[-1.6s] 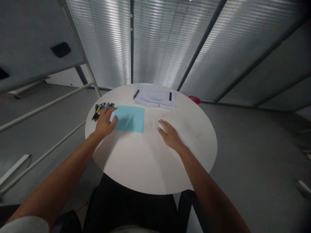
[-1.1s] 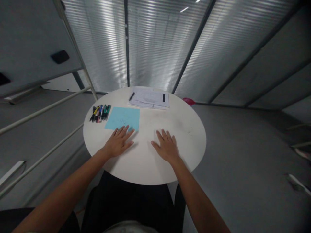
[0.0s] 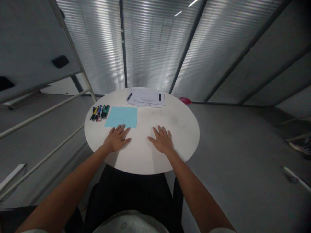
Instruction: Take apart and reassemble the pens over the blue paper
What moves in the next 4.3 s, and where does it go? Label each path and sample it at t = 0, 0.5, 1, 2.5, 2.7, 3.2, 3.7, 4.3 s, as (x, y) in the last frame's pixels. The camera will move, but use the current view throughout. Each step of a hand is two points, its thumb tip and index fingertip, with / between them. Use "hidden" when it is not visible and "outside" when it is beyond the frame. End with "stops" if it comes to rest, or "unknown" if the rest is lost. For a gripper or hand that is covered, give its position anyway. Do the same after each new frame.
blue paper sheet: (122, 117) (122, 117) (122, 117) (122, 117) (122, 117) (122, 117) (122, 117) (138, 119)

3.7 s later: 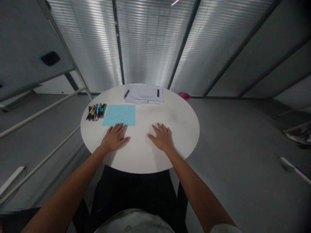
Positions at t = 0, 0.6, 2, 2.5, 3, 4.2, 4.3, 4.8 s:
blue paper sheet: (120, 115) (137, 117) (140, 119) stops
yellow pen with black grip: (91, 111) (91, 111) (91, 111) (93, 110) (89, 111) (142, 109) stops
left hand: (129, 138)/(126, 126) (143, 138)/(143, 129) (93, 111)/(86, 111) (94, 117)/(93, 115) (89, 114)/(86, 112) (136, 109)/(135, 108) (135, 109)/(135, 108) (134, 108)/(134, 107)
right hand: (149, 135)/(154, 126) (155, 132)/(156, 127) (157, 133)/(156, 129) (157, 133)/(156, 129) (156, 133)/(156, 129) (151, 110)/(151, 112) stops

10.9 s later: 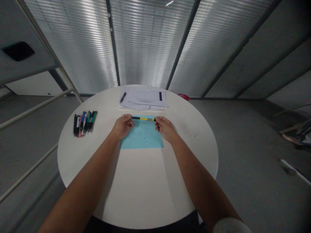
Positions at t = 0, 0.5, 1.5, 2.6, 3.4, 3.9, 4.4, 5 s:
right hand: (156, 119)/(156, 120) (156, 119)/(156, 118) (156, 119)/(155, 119) (152, 123)/(153, 122) stops

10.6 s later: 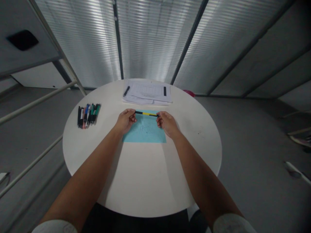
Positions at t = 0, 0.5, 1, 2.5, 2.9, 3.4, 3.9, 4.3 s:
silver pen tip cone: hidden hidden hidden (130, 106) (128, 105) (129, 116) stops
left hand: (136, 111)/(133, 112) (135, 111)/(133, 112) (134, 110)/(132, 112) (130, 106)/(130, 104) (129, 108)/(129, 105) (131, 118)/(133, 117) stops
right hand: (160, 112)/(158, 114) (157, 114)/(158, 114) (156, 115)/(156, 115) (155, 116)/(154, 119) (156, 115)/(155, 117) stops

